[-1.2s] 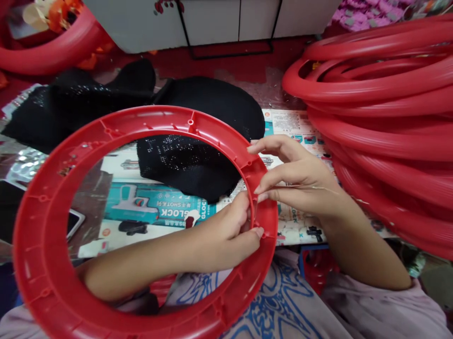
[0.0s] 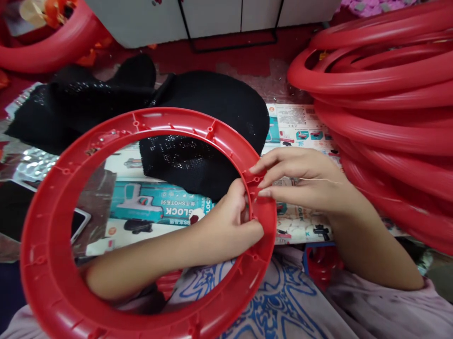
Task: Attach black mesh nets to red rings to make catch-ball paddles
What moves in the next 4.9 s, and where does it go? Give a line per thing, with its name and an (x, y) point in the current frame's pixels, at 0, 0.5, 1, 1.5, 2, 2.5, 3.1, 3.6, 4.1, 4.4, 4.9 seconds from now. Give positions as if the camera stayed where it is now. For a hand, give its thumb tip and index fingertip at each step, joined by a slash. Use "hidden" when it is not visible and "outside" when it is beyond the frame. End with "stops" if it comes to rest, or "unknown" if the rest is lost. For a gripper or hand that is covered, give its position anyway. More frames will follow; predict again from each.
red plastic ring: (149, 228) (153, 225) (156, 221) (140, 225) (152, 226) (149, 232) (150, 222) (153, 224) (147, 228) stops
thin string-light wire: (304, 180) (304, 185) (306, 194) (310, 182) (310, 181) (307, 183) (311, 186) (312, 186) (325, 144) (320, 143) (317, 186)
left hand: (266, 225)/(263, 188) (271, 242)/(278, 200) (280, 244)/(276, 204) (261, 221)/(260, 186) (270, 243)/(273, 197) (264, 210)/(265, 183) (269, 226)/(276, 192) (279, 221)/(274, 191) (262, 227)/(262, 199) (263, 237)/(266, 209) (264, 233)/(268, 206)

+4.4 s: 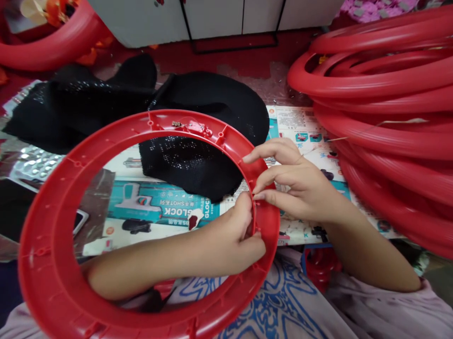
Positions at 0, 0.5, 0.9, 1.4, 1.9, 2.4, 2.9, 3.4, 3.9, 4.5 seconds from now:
red plastic ring: (149, 228) (146, 229) (143, 235) (147, 234) (152, 226) (143, 226) (151, 230) (146, 229) (146, 230) (153, 229)
thin string-light wire: (319, 146) (315, 188) (300, 202) (300, 193) (322, 173) (312, 152) (307, 159) (296, 164) (281, 182) hidden
left hand: (262, 239)/(264, 210) (263, 234)/(267, 207) (261, 232)/(260, 213) (260, 236)/(263, 213) (273, 235)/(270, 201) (258, 212)/(251, 192) (263, 231)/(261, 204) (273, 202)/(256, 182) (261, 208)/(260, 196) (273, 209)/(267, 190)
right hand: (257, 191)/(255, 196) (264, 194)/(260, 204) (262, 201)/(254, 205) (262, 191)/(258, 195) (262, 190)/(260, 195) (256, 190)/(253, 193) (252, 193)/(250, 195) (255, 187)/(256, 192) (258, 188)/(256, 188) (261, 190)/(258, 196)

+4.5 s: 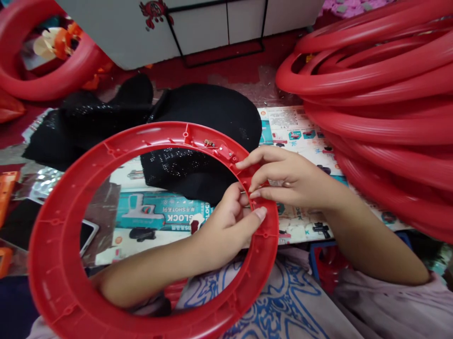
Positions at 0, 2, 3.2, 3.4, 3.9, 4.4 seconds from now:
red plastic ring: (154, 234) (160, 226) (140, 240) (141, 237) (140, 240) (115, 264)
left hand: (268, 207)/(263, 190) (276, 233)/(267, 212) (260, 220)/(255, 194) (258, 218)/(253, 193) (259, 224)/(256, 200) (260, 220)/(253, 190)
right hand: (255, 190)/(253, 196) (262, 194)/(265, 203) (254, 198)/(255, 205) (251, 197)/(253, 204) (250, 192)/(244, 196) (257, 186)/(253, 185)

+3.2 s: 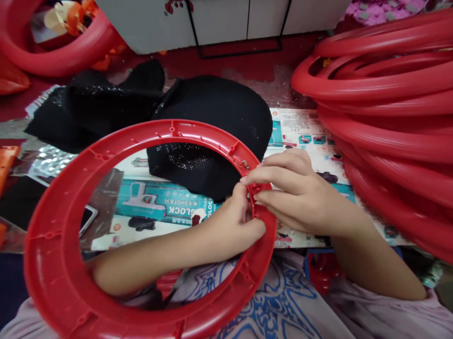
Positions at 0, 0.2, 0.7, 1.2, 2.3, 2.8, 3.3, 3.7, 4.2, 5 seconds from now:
red plastic ring: (150, 232) (151, 229) (151, 232) (125, 255) hidden hidden (214, 246) hidden hidden (237, 167)
black mesh net with white logo: (194, 169) (194, 169) (194, 169) (194, 169) hidden hidden hidden hidden hidden (232, 176)
right hand: (262, 199)/(262, 206) (260, 198)/(260, 205) (258, 193)/(253, 197) (267, 188)/(263, 186) unknown

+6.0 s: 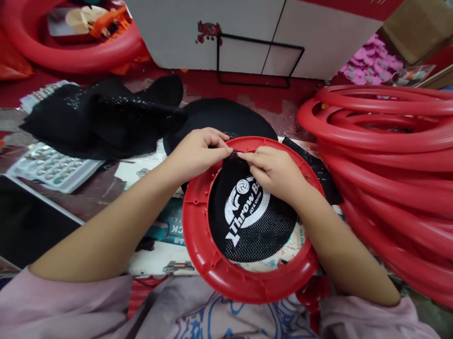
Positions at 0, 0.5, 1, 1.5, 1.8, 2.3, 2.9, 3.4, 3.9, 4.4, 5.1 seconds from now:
red plastic ring: (253, 218) (253, 218) (252, 219) (252, 220) (251, 221) (250, 228) (248, 230) (247, 231) (244, 240) (244, 239) (239, 238)
black mesh net with white logo: (251, 209) (250, 209) (250, 209) (250, 208) (250, 207) (250, 210) (248, 211) (248, 210) (245, 214) (245, 214) (240, 216)
left hand: (231, 150)/(227, 159) (229, 152)/(229, 157) (230, 156)/(240, 158) (232, 156)/(246, 153) (234, 157)/(243, 154) (228, 167)/(241, 153) (234, 166)/(246, 158) (229, 166)/(242, 159) (241, 169)/(245, 161) (237, 171)/(248, 158) (241, 174)/(246, 158)
right hand: (252, 162)/(234, 154) (252, 165)/(234, 156) (259, 157)/(246, 155) (258, 153)/(245, 152) (258, 155)/(244, 151) (264, 163)/(251, 162) (262, 160)/(250, 162) (262, 163)/(250, 163) (263, 167)/(252, 166) (261, 164)/(251, 164) (263, 173)/(252, 170)

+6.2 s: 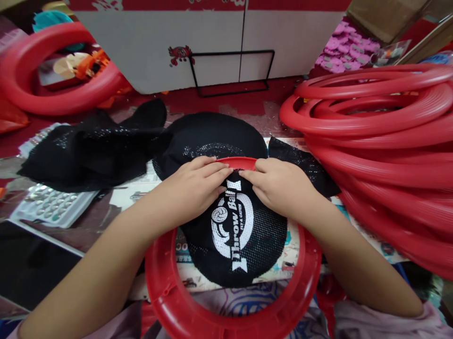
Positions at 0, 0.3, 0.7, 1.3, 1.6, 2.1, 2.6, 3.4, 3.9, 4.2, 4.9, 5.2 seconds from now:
red plastic ring: (233, 250) (225, 252) (232, 252) (231, 251) (232, 252) (230, 251) (228, 258) (231, 257) (230, 256) (230, 256) (226, 257) (225, 253)
black mesh net with white logo: (234, 228) (224, 230) (229, 230) (229, 230) (229, 229) (224, 228) (219, 232) (219, 232) (220, 231) (220, 230) (215, 232) (214, 228)
left hand: (223, 186)/(232, 172) (217, 189)/(213, 167) (229, 186)/(235, 168) (228, 187)/(238, 168) (227, 187)/(237, 168) (218, 175)/(229, 166) (212, 184)/(217, 162) (230, 170)/(225, 173) (228, 170)/(223, 174) (227, 168)/(222, 174) (221, 176)/(220, 171) (214, 172)/(215, 163)
right hand: (251, 179)/(243, 177) (247, 191)/(238, 190) (254, 177)/(244, 176) (256, 174)/(246, 172) (255, 173)/(251, 173) (252, 189)/(250, 191) (246, 189)/(245, 192) (249, 182)/(239, 181) (249, 181)/(239, 179) (249, 179)/(239, 178) (249, 189)/(246, 195) (247, 187)/(248, 193)

